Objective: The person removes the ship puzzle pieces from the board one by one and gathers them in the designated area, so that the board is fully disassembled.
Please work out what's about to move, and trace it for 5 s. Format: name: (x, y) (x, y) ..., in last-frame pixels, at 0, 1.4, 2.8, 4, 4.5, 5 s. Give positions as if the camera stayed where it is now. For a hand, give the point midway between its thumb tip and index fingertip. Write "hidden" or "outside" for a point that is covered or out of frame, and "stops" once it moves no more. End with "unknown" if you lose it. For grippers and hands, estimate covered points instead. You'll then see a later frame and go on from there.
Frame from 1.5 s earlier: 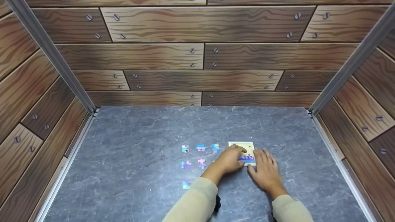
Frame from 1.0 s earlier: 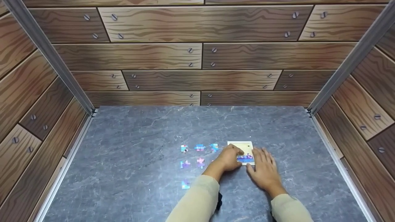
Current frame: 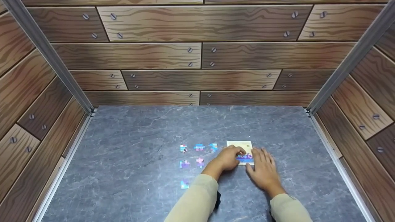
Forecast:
blue and purple edge puzzle piece: (241, 158) (241, 158) (239, 158) (215, 170) (204, 174) (200, 182)
left hand: (245, 159) (246, 160) (242, 159) (221, 171) (210, 175) (206, 183)

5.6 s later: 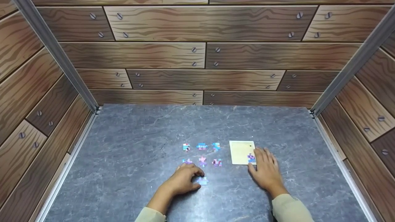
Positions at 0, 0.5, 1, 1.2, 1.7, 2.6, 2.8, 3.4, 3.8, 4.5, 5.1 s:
left hand: (207, 182) (209, 182) (210, 182) (210, 179) (222, 160) (250, 154) (251, 154) (252, 157) (252, 158) (249, 155) (252, 157)

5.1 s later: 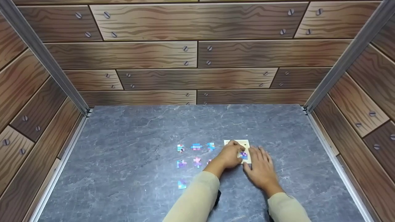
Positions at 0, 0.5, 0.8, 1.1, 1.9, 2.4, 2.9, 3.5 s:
pink and blue corner puzzle piece: (244, 155) (243, 155) (242, 155) (243, 153) (228, 169) (215, 179) stops
left hand: (247, 156) (245, 157) (245, 157) (246, 156) (232, 171) (220, 179) stops

